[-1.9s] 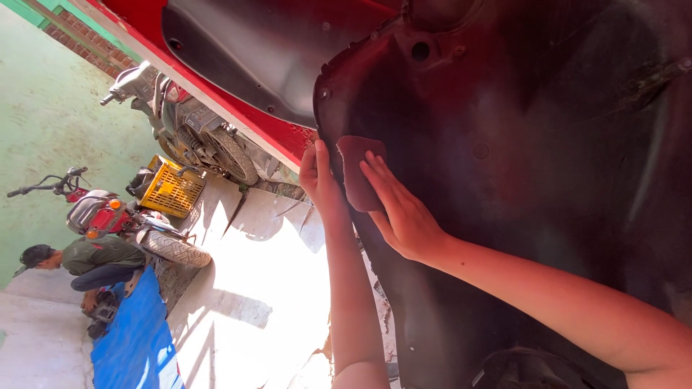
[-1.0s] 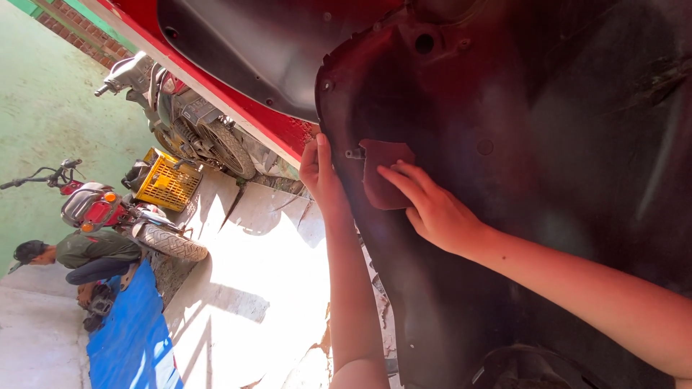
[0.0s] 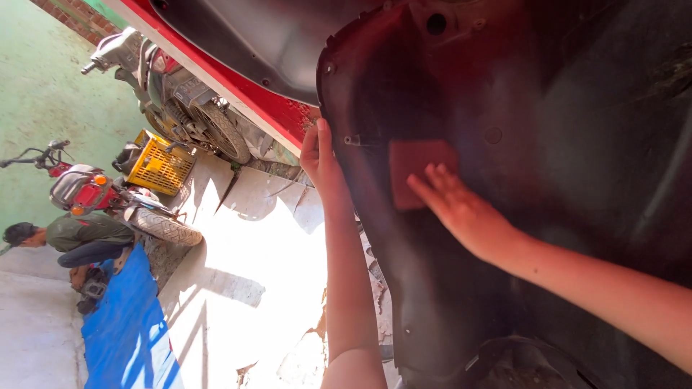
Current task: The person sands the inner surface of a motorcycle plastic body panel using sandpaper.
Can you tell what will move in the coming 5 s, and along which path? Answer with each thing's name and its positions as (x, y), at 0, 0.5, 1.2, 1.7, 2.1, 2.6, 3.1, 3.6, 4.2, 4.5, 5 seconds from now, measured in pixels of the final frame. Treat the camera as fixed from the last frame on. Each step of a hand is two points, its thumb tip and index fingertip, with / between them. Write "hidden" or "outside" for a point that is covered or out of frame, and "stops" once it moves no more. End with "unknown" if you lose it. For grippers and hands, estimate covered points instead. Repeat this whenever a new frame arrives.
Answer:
reddish-brown sandpaper sheet: (422, 174) (429, 173) (429, 128) (410, 136) (410, 128) (427, 122) (436, 101) (413, 123) (429, 101) (436, 105) (431, 102)
right hand: (444, 213)/(412, 182) (418, 214)/(417, 174) (400, 186)/(413, 135) (399, 180)/(410, 134) (408, 161)/(402, 122) (416, 151)/(420, 107) (414, 130)/(422, 91) (407, 156)/(404, 115) (421, 139)/(419, 112) (422, 126)/(427, 90) (409, 118)/(428, 80)

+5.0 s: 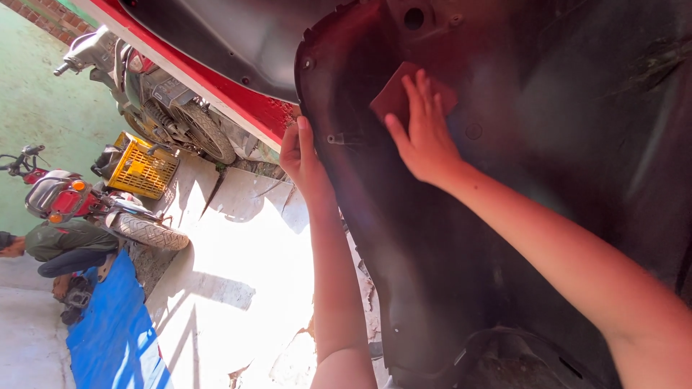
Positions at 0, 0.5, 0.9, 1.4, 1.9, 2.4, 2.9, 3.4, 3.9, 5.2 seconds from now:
reddish-brown sandpaper sheet: (412, 100) (417, 93) (411, 137) (383, 158) (373, 181) (383, 208) (393, 224) (395, 227) (391, 215) (394, 234)
right hand: (391, 117)/(408, 78) (394, 110)/(405, 68) (391, 167)/(396, 124) (366, 187)/(377, 141) (356, 213)/(371, 164) (365, 233)/(379, 187) (379, 249)/(387, 203) (379, 251)/(386, 205) (376, 243)/(385, 197) (381, 261)/(387, 217)

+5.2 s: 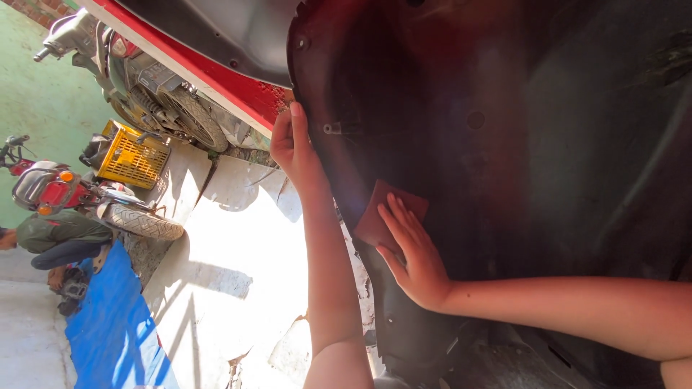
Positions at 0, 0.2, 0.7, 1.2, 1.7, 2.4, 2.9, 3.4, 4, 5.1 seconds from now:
reddish-brown sandpaper sheet: (390, 218) (375, 179) (380, 193) (418, 125) (429, 121) (445, 112) (409, 119) (381, 128) (387, 94) (443, 117)
right hand: (378, 246)/(383, 202) (363, 217)/(372, 168) (367, 226)/(375, 179) (399, 148)/(412, 105) (412, 144)/(422, 101) (419, 136)/(440, 92) (394, 140)/(412, 97) (371, 152)/(385, 105) (371, 117)/(387, 71) (420, 147)/(429, 102)

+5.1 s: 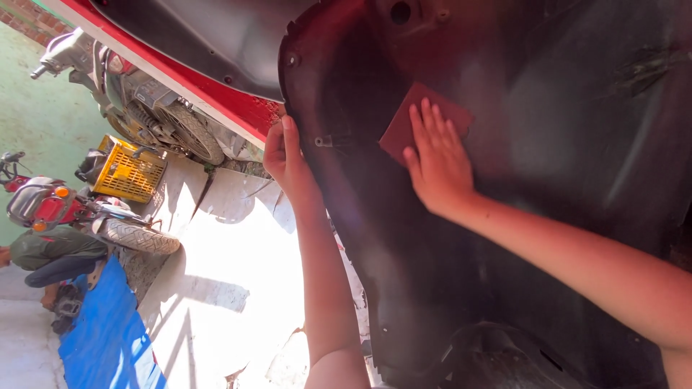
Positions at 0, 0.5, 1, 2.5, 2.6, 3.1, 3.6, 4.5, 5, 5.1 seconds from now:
reddish-brown sandpaper sheet: (425, 128) (413, 158) (401, 199) (356, 184) (360, 190) (363, 200) (364, 212) (378, 240) (384, 250) (388, 265)
black plastic motorcycle body panel: (477, 159) (478, 158) (476, 158) (463, 153) (464, 152) (470, 162) (467, 165) (471, 169) (481, 169) (480, 169)
left hand: (285, 119)/(303, 123) (288, 119)/(305, 123) (287, 117)/(303, 123) (285, 111)/(299, 118) (282, 112)/(297, 118) (294, 112)/(308, 114) (292, 115)/(310, 114) (297, 116)/(312, 111) (298, 115)/(318, 122) (298, 116)/(318, 121)
right hand: (404, 156)/(411, 114) (394, 185)/(403, 145) (388, 223)/(397, 181) (369, 219)/(329, 200) (367, 224)/(330, 205) (366, 232)/(337, 214) (367, 238)/(337, 222) (384, 272)/(357, 251) (392, 281)/(362, 259) (395, 291)/(367, 268)

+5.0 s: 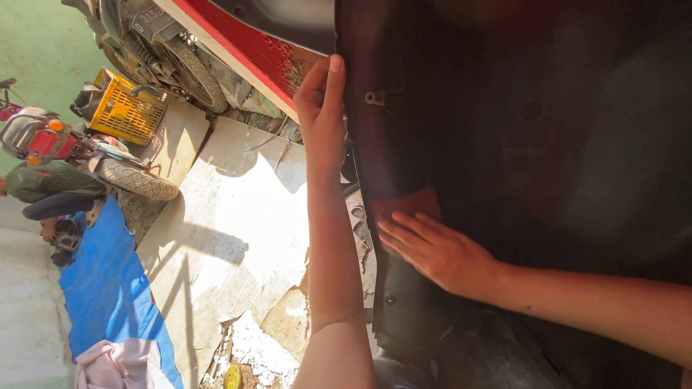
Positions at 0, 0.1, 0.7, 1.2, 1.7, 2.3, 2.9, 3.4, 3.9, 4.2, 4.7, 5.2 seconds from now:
reddish-brown sandpaper sheet: (407, 220) (410, 236) (410, 215) (410, 198) (402, 172) (414, 167) (398, 209) (385, 175) (406, 143) (406, 136) (400, 141) (405, 155)
black plastic motorcycle body panel: (536, 139) (535, 139) (538, 143) (539, 143) (540, 146) (540, 147) (517, 144) (445, 106) (457, 89) (456, 83) (444, 76) (455, 78)
left hand: (334, 61)/(355, 72) (335, 62)/(354, 71) (338, 62)/(354, 82) (339, 63)/(356, 86) (340, 65)/(358, 86) (337, 68)/(352, 85) (331, 78)/(334, 98) (272, 78)/(282, 90) (316, 43)/(321, 52) (318, 51)/(322, 61) (304, 75)/(310, 89) (309, 84)/(309, 86)
right hand: (412, 253)/(384, 229) (414, 263)/(389, 238) (407, 244)/(386, 216) (417, 223)/(389, 204) (394, 234)/(394, 177) (399, 222)/(417, 159) (402, 257)/(402, 203) (387, 207)/(376, 167) (379, 198)/(400, 133) (391, 185)/(396, 124) (384, 199)/(392, 138) (372, 224)/(402, 150)

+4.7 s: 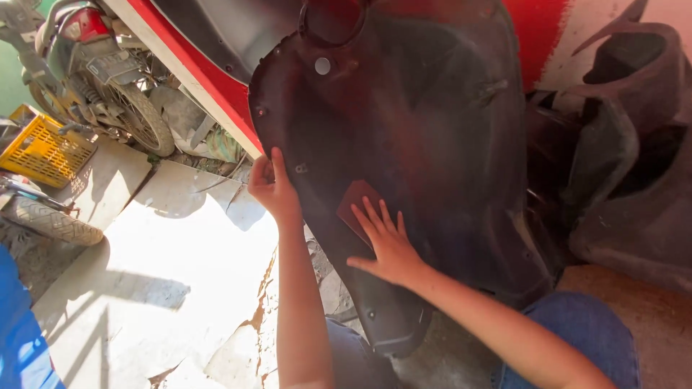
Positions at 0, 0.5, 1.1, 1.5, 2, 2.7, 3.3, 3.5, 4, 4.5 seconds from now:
reddish-brown sandpaper sheet: (362, 211) (367, 223) (367, 226) (360, 223) (398, 182) (361, 207) (404, 166) (359, 207) (362, 196) (348, 203)
black plastic motorcycle body panel: (398, 158) (408, 163) (405, 173) (404, 172) (406, 175) (410, 175) (414, 178) (409, 174) stops
left hand: (274, 152)/(278, 164) (279, 164)/(279, 164) (294, 225)/(302, 212) (295, 227)/(304, 212) (297, 228)/(287, 210) (300, 228)/(280, 209) stops
right hand: (348, 265)/(355, 208) (338, 291)/(364, 219) (356, 268)/(364, 219) (357, 259)/(358, 213) (381, 218)/(390, 180) (354, 239)/(357, 199) (385, 196)/(394, 162) (355, 235)/(360, 194) (360, 224)/(362, 187) (352, 226)/(351, 191)

